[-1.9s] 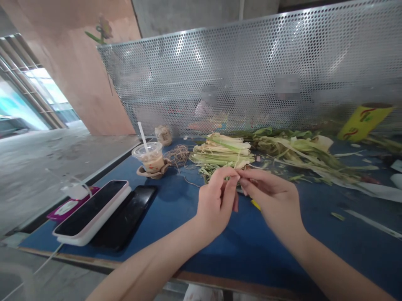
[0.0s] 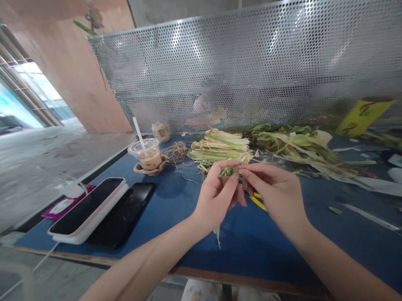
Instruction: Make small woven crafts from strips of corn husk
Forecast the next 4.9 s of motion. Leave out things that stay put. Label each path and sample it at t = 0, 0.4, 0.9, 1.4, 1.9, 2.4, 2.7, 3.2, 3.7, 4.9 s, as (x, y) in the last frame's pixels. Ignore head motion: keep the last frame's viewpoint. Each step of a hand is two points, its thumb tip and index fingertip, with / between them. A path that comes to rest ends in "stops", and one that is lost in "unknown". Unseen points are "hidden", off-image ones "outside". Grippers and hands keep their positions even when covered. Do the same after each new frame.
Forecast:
left hand: (239, 173)/(239, 168) (236, 173)/(233, 177) (236, 178)/(239, 181) (236, 176)/(240, 175) (235, 172)/(237, 176) (236, 177)/(240, 177) (239, 178)/(246, 177) (234, 172)/(239, 183) (234, 171)/(244, 179) (236, 182)/(242, 179)
right hand: (243, 172)/(240, 171) (244, 176)/(236, 173) (245, 176)/(243, 177) (247, 175)/(243, 177) (244, 173)/(244, 171) (246, 181)/(239, 176) (246, 176)/(243, 177) (246, 177)/(241, 177) (249, 179)/(241, 175) (247, 179)/(245, 180)

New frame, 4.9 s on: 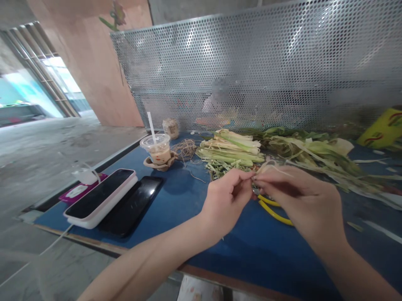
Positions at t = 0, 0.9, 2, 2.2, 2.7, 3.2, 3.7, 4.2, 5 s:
left hand: (249, 184)/(255, 181) (255, 177)/(256, 182) (251, 170)/(250, 174) (250, 180)/(253, 180) (245, 180)/(249, 184) (256, 179)/(258, 185) (253, 177)/(259, 189) (256, 174)/(260, 185) (249, 184)/(255, 183)
right hand: (262, 182)/(260, 183) (266, 182)/(260, 185) (260, 178)/(261, 176) (264, 176)/(263, 173) (261, 180)/(251, 177) (266, 177)/(260, 178) (264, 179)/(257, 178) (266, 177)/(258, 175) (258, 180)/(259, 180)

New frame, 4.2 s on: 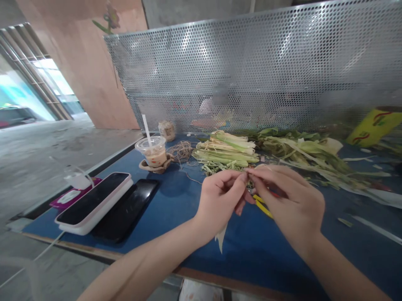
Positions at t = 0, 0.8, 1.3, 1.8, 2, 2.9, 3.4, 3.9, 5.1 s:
knotted corn husk strips: (247, 176) (247, 175) (249, 174) (248, 175) (248, 175) (252, 180) (253, 186) (257, 178) (263, 181)
left hand: (249, 174)/(253, 185) (242, 185)/(248, 183) (242, 187)/(248, 185) (243, 184)/(246, 183) (242, 183)/(245, 183) (251, 178)/(250, 193) (252, 182)/(246, 194) (251, 183)/(251, 178) (249, 187)/(262, 184)
right hand: (258, 177)/(250, 175) (251, 180)/(252, 181) (254, 183)/(256, 187) (254, 180)/(259, 176) (255, 180)/(254, 177) (258, 203)/(259, 214) (256, 217)/(255, 217) (257, 199)/(259, 207) (265, 208)/(266, 219)

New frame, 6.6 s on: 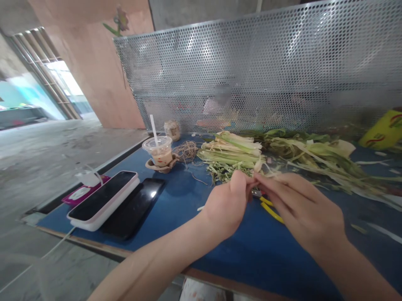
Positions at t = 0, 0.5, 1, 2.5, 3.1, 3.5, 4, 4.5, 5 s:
knotted corn husk strips: (256, 172) (256, 172) (257, 178) (252, 195) (249, 192) (252, 195) (257, 191) (266, 191) (247, 189)
left hand: (250, 184)/(246, 190) (251, 182)/(248, 188) (252, 180)/(246, 189) (253, 175)/(250, 187) (248, 172)/(245, 182) (256, 179)/(247, 188) (256, 180)/(249, 195) (256, 184)/(247, 204) (242, 168)/(240, 182)
right hand: (270, 188)/(255, 170) (268, 186)/(253, 175) (266, 186)/(263, 171) (267, 187)/(261, 187) (269, 180)/(271, 189) (263, 178)/(266, 184) (261, 179)/(266, 193) (273, 180)/(278, 202) (260, 179)/(262, 189)

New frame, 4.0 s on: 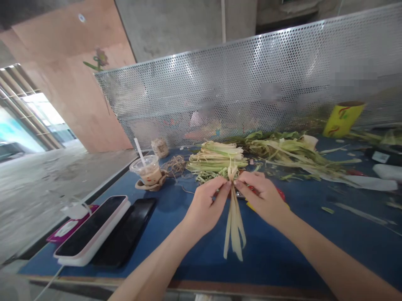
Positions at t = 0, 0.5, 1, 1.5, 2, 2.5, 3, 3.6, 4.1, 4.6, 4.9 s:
knotted corn husk strips: (233, 194) (236, 193) (223, 194) (222, 194) (230, 195) (232, 195) (234, 193) (226, 198) (247, 215) (251, 227) (246, 219)
left hand: (230, 184)/(228, 198) (227, 188)/(222, 207) (217, 176)/(219, 189) (223, 177)/(223, 190) (224, 188)/(231, 187) (229, 180)/(223, 188) (230, 180)/(225, 188) (226, 183)/(228, 186) (233, 213)/(244, 210) (245, 226)/(247, 203) (240, 220)/(240, 188)
right hand: (235, 182)/(241, 194) (240, 182)/(249, 200) (232, 183)/(235, 192) (229, 187)/(226, 188) (232, 187)/(233, 189) (234, 188)/(238, 189) (235, 186)/(239, 186) (233, 189)/(233, 192) (243, 210)/(245, 211) (246, 226)/(248, 225) (244, 212)/(246, 212)

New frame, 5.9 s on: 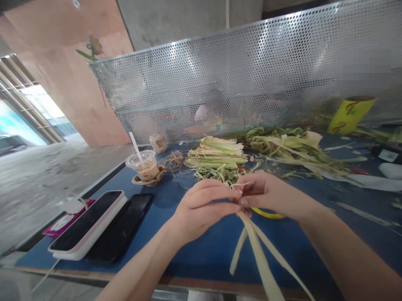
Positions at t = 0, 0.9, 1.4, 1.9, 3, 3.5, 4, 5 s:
knotted corn husk strips: (242, 215) (238, 215) (248, 225) (250, 227) (244, 224) (243, 220) (247, 229) (241, 219)
left hand: (230, 209)/(242, 210) (232, 210)/(232, 205) (239, 227)/(243, 206) (240, 224)/(236, 219) (244, 221)/(243, 211) (242, 220)/(227, 213) (247, 224)/(242, 214) (237, 211)/(225, 213)
right hand: (237, 204)/(239, 203) (241, 208)/(243, 204) (240, 220)/(241, 218) (241, 221)/(242, 214) (242, 215)/(245, 216) (240, 214)/(243, 211) (243, 219)/(245, 215) (235, 203)/(236, 209)

